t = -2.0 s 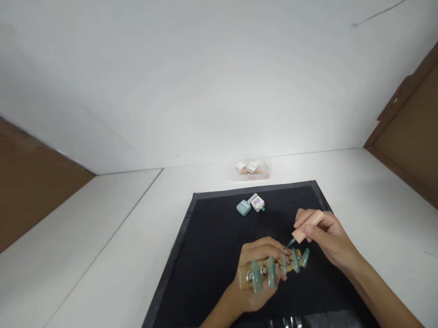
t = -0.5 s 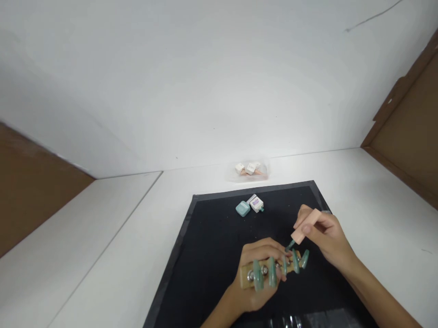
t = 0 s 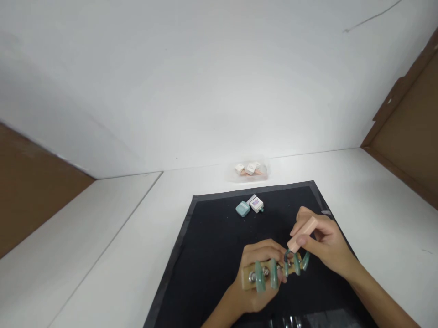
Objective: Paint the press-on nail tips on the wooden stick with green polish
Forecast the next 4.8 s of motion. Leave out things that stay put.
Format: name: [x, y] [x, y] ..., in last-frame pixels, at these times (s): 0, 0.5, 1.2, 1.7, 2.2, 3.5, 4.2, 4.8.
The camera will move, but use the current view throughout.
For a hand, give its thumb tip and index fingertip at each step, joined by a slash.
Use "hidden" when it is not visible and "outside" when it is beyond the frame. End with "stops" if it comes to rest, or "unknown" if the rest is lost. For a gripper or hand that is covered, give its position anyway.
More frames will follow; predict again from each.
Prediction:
wooden stick with green nail tips: [274, 272] [275, 270] [275, 270] [272, 266] [274, 270] [285, 268] stops
peach polish brush cap: [302, 235] [303, 242] [302, 235] [302, 240] [303, 224] [301, 245] [301, 247] [304, 248]
left hand: [290, 277]/[287, 275] [292, 272]/[289, 273] [291, 274]/[287, 275] [282, 269]/[286, 267] [285, 272]/[291, 272] [296, 276]/[291, 284] [294, 275]/[291, 281] [292, 276]/[291, 280]
right hand: [295, 235]/[292, 245] [298, 250]/[297, 259] [293, 236]/[295, 249] [302, 246]/[292, 250] [296, 223]/[296, 236] [293, 254]/[297, 264] [290, 257]/[298, 269] [296, 255]/[301, 268]

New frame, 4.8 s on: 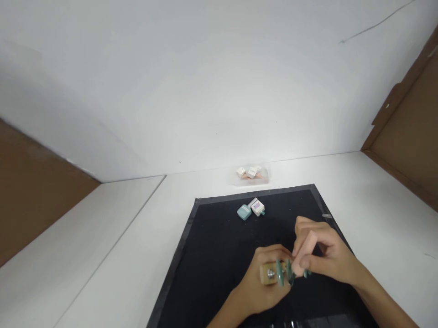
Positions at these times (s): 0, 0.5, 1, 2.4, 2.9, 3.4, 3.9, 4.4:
wooden stick with green nail tips: [286, 272] [286, 276] [287, 273] [285, 275] [286, 272] [284, 274] [286, 280] [295, 281]
peach polish brush cap: [305, 252] [303, 234] [301, 245] [301, 240] [302, 250] [306, 245] [303, 233] [301, 246]
left hand: [294, 280]/[292, 283] [292, 286]/[294, 285] [291, 280]/[292, 284] [299, 281]/[298, 282] [296, 279]/[297, 278] [293, 280]/[299, 280] [298, 287]/[300, 286] [308, 292]/[301, 287]
right hand: [297, 259]/[302, 271] [291, 235]/[301, 251] [288, 247]/[300, 264] [291, 242]/[294, 257] [297, 261]/[290, 264] [301, 248]/[296, 259] [293, 232]/[295, 247] [296, 255]/[291, 261]

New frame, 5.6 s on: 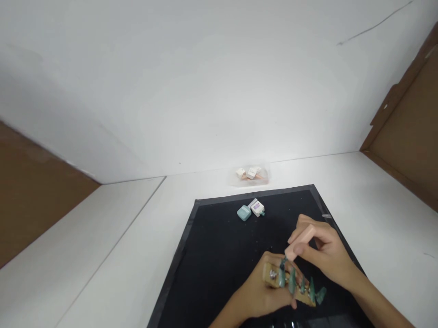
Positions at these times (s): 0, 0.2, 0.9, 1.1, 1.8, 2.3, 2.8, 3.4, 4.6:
wooden stick with green nail tips: [292, 284] [291, 286] [291, 284] [292, 287] [289, 286] [290, 285] [291, 283] [291, 286] [283, 294]
left hand: [312, 310]/[299, 296] [306, 307]/[299, 293] [312, 308]/[300, 297] [308, 307]/[300, 296] [306, 305]/[299, 294] [309, 309]/[300, 299] [311, 303]/[296, 297] [311, 309]/[299, 297] [287, 297]/[301, 304]
right hand: [291, 245]/[292, 256] [293, 238]/[294, 253] [295, 254]/[292, 262] [289, 240]/[292, 254] [294, 244]/[293, 256] [295, 248]/[289, 256] [291, 254]/[291, 263] [289, 245]/[290, 256] [286, 242]/[284, 253]

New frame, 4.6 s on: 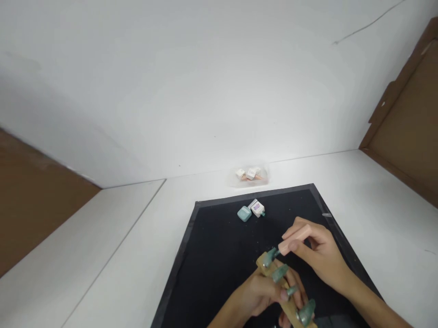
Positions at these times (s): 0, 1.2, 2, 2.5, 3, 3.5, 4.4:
wooden stick with green nail tips: [285, 294] [279, 290] [276, 293] [275, 293] [274, 292] [275, 277] [280, 267]
peach polish brush cap: [294, 240] [294, 242] [305, 225] [305, 222] [293, 222] [298, 226] [320, 258]
left hand: [288, 297]/[302, 304] [273, 289]/[292, 299] [270, 291]/[288, 299] [270, 292]/[288, 299] [272, 289]/[289, 298] [275, 269]/[281, 272] [288, 275]/[284, 258]
right hand: [287, 241]/[285, 252] [285, 247]/[277, 242] [303, 221]/[294, 225] [305, 213]/[310, 233] [284, 221]/[282, 221] [294, 229]/[288, 235] [306, 276]/[296, 262]

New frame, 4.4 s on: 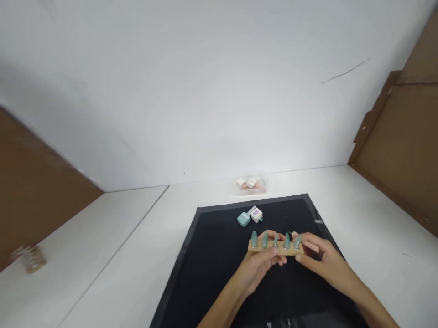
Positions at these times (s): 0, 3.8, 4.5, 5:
peach polish brush cap: [306, 241] hidden [298, 225] [304, 225]
wooden stick with clear nail tips: [31, 259] [283, 289] [290, 282] [290, 282]
left hand: [281, 247]/[279, 240] outside/[259, 309] [256, 225]/[265, 214] [267, 221]/[269, 208]

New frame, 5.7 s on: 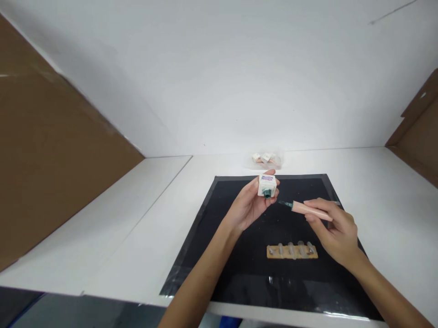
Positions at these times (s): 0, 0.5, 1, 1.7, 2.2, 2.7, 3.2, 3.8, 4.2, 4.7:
peach polish brush cap: [311, 211] [307, 214] [304, 212] [298, 205] [300, 201] [298, 201] [298, 199] [301, 195] [306, 192] [305, 192]
white polish bottle with purple label: [267, 186] [265, 184] [271, 186] [274, 190] [274, 189] [273, 190] [274, 190] [264, 185] [259, 181] [259, 182]
left hand: [264, 182]/[274, 172] [264, 179]/[270, 167] [269, 185]/[274, 173] [276, 193]/[277, 177] [275, 195]/[274, 178] [277, 198]/[276, 181] [280, 200]/[273, 185] [268, 194]/[263, 177] [262, 184]/[257, 173] [264, 184]/[257, 174]
right hand: [308, 211]/[302, 208] [304, 213]/[299, 207] [301, 212]/[293, 206] [297, 208]/[285, 202] [298, 203]/[290, 196] [296, 203]/[288, 198] [297, 201]/[288, 195] [299, 194]/[289, 193] [306, 191]/[297, 189] [302, 197]/[302, 189]

